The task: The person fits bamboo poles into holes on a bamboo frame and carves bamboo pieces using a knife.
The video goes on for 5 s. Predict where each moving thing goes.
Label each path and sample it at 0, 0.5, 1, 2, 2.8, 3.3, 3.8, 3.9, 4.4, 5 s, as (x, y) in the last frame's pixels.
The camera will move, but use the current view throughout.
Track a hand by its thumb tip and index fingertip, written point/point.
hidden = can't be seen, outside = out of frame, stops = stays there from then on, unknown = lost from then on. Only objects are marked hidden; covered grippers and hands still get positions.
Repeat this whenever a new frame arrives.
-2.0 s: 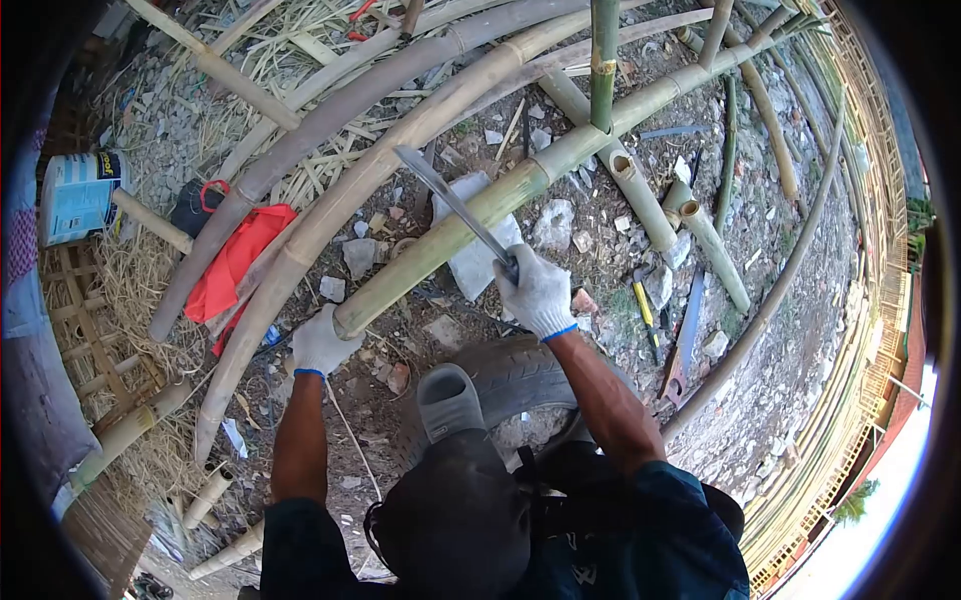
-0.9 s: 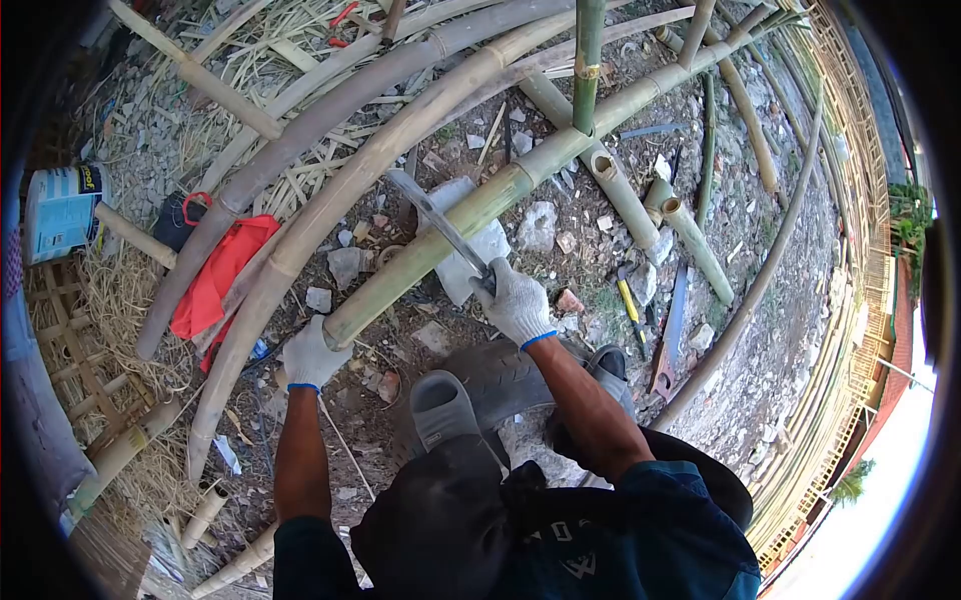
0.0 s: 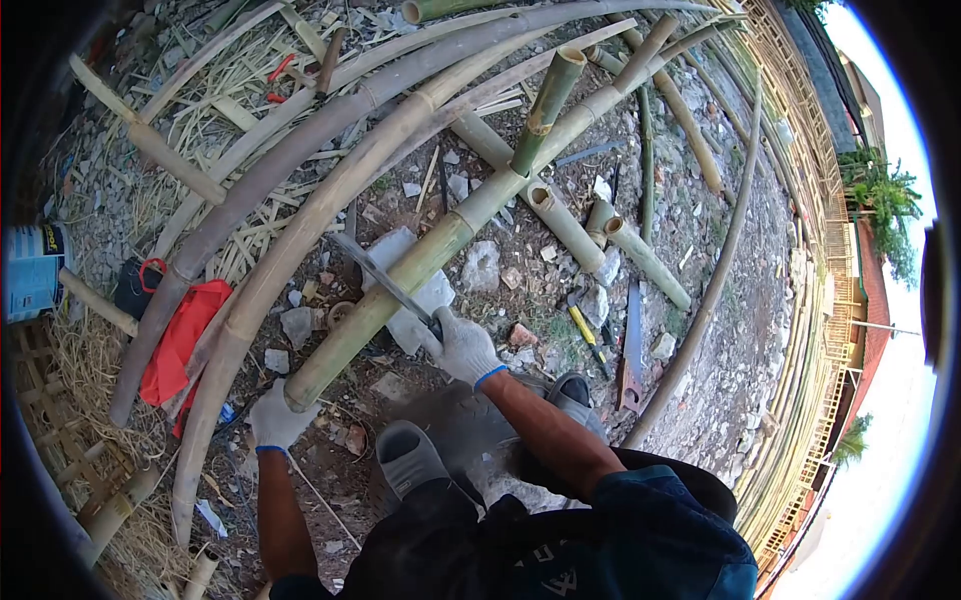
machete: (390, 288) (392, 287) (388, 286) (384, 281) (383, 280) (381, 273) (337, 294) (321, 329) (385, 285) (361, 306)
right hand: (423, 335)/(440, 321) (424, 330)/(439, 324) (418, 327)/(431, 320) (415, 328)/(423, 316) (413, 323)/(430, 316) (412, 314)/(434, 314) (385, 341)/(405, 328) (384, 361)/(398, 338) (413, 322)/(435, 323) (405, 341)/(417, 335)

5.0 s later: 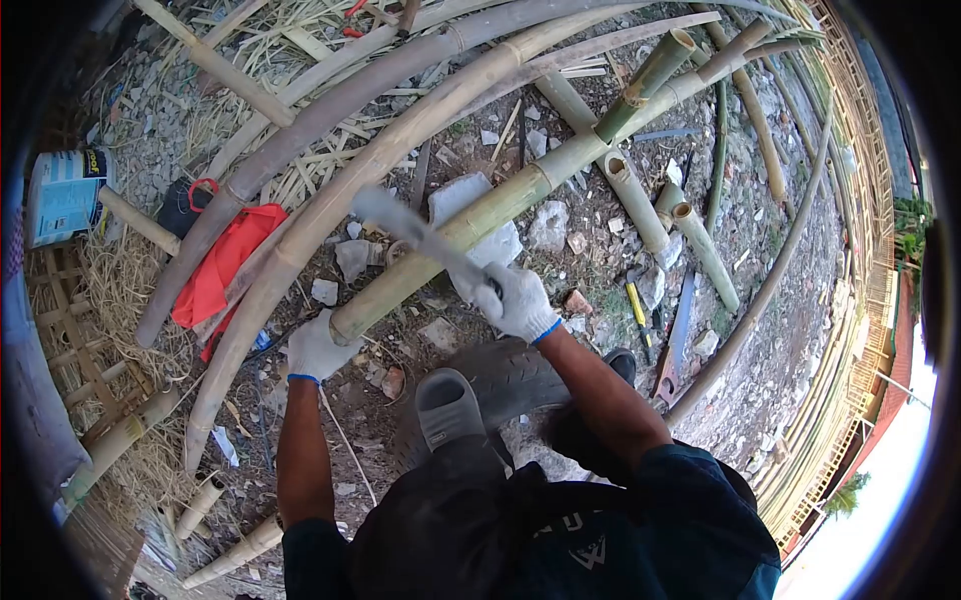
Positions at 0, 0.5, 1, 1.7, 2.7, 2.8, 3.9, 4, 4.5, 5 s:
machete: (431, 243) (432, 230) (466, 219) (441, 231) (448, 225) (394, 266) (523, 166) (590, 144) (494, 202) (509, 183)
right hand: (473, 286)/(483, 282) (470, 285)/(486, 283) (487, 274)/(503, 272) (469, 275)/(489, 277) (472, 265)/(490, 272) (458, 288)/(477, 281) (539, 223)/(542, 221) (584, 201)/(576, 201) (527, 233)/(528, 237) (534, 226)/(537, 227)

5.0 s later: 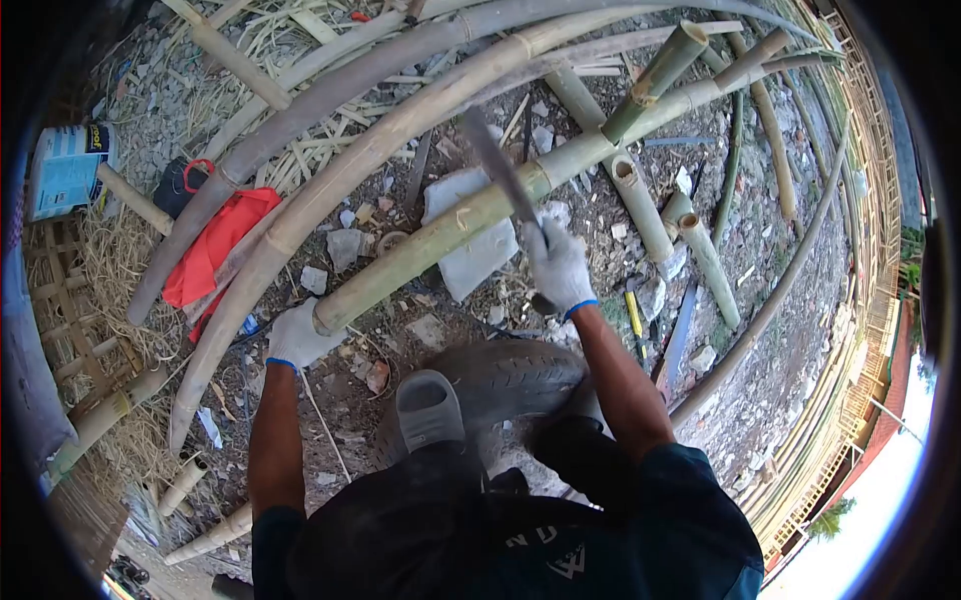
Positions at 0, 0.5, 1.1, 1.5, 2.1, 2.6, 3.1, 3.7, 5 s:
machete: (508, 180) (488, 210) (487, 193) (480, 200) (443, 210) (397, 273) (431, 225) (438, 226) (388, 264)
right hand: (530, 228)/(534, 228) (501, 245)/(500, 266) (510, 241)/(514, 246) (499, 246)/(502, 246) (464, 277)/(486, 270) (450, 300)/(465, 288) (466, 278)/(484, 284) (463, 272)/(482, 285) (451, 297)/(463, 287)

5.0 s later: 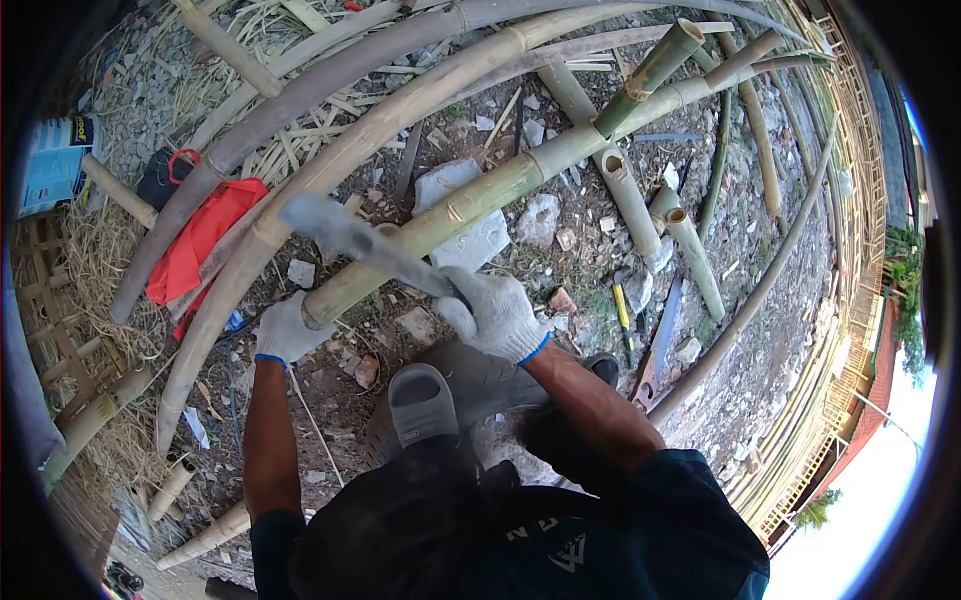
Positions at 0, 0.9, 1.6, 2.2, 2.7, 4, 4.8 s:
machete: (383, 255) (599, 162) (452, 214) (419, 216) (447, 211) (520, 159) (454, 202)
right hand: (448, 288)/(459, 278) (560, 214)/(546, 220) (488, 261)/(489, 247) (463, 268)/(475, 262) (469, 260)/(481, 258) (514, 216)/(513, 220) (472, 259)/(486, 253)

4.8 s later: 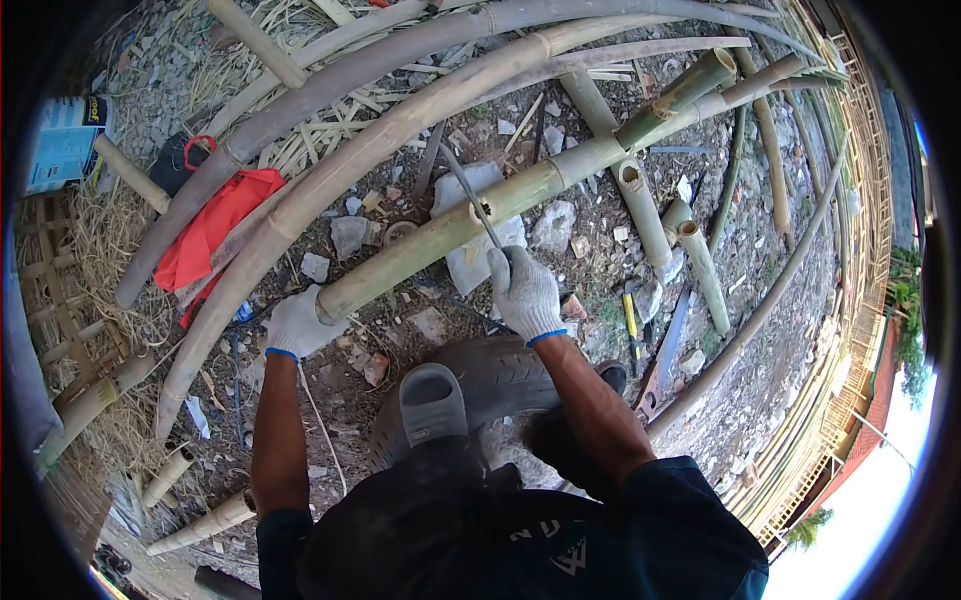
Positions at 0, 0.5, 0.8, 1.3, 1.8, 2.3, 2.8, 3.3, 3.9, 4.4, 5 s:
machete: (476, 204) (473, 216) (474, 215) (473, 213) (503, 194) (514, 174) (517, 162) (514, 184) (496, 193) (466, 215) (465, 207)
right hand: (492, 262)/(505, 256) (494, 261)/(503, 259) (495, 261)/(502, 260) (498, 262)/(508, 254) (525, 238)/(533, 242) (523, 235)/(531, 243) (528, 228)/(533, 238) (528, 228)/(533, 232) (514, 230)/(521, 237) (498, 275)/(500, 256) (494, 272)/(502, 256)

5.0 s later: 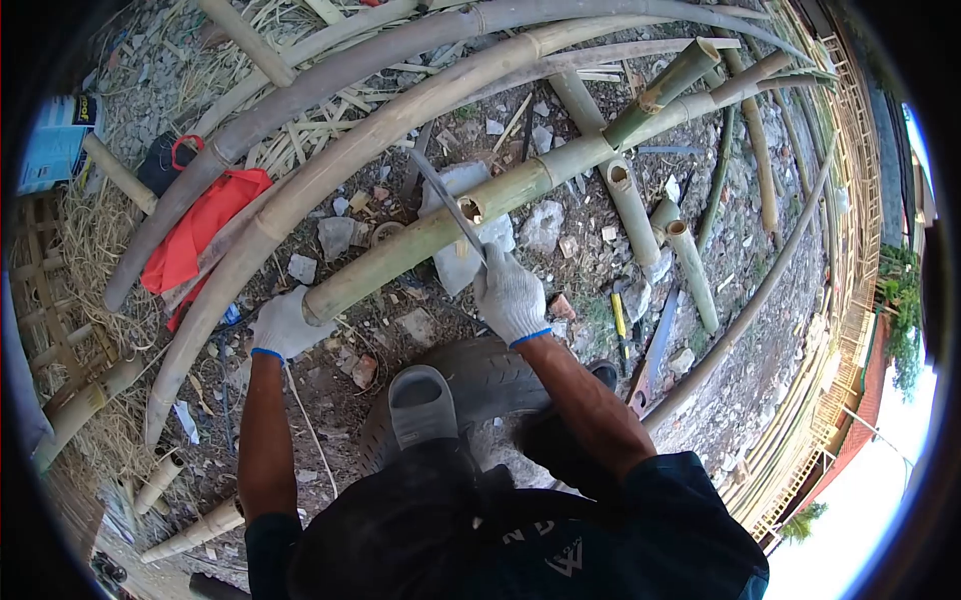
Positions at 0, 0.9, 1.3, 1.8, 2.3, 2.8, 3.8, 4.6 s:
machete: (453, 207) (463, 214) (445, 214) (458, 218) (525, 174) (496, 181) (440, 217) (590, 248)
right hand: (483, 273)/(490, 256) (485, 273)/(490, 255) (479, 272)/(481, 254) (483, 270)/(486, 257) (516, 239)/(516, 233) (512, 233)/(514, 236) (479, 273)/(486, 255) (589, 291)/(602, 284)

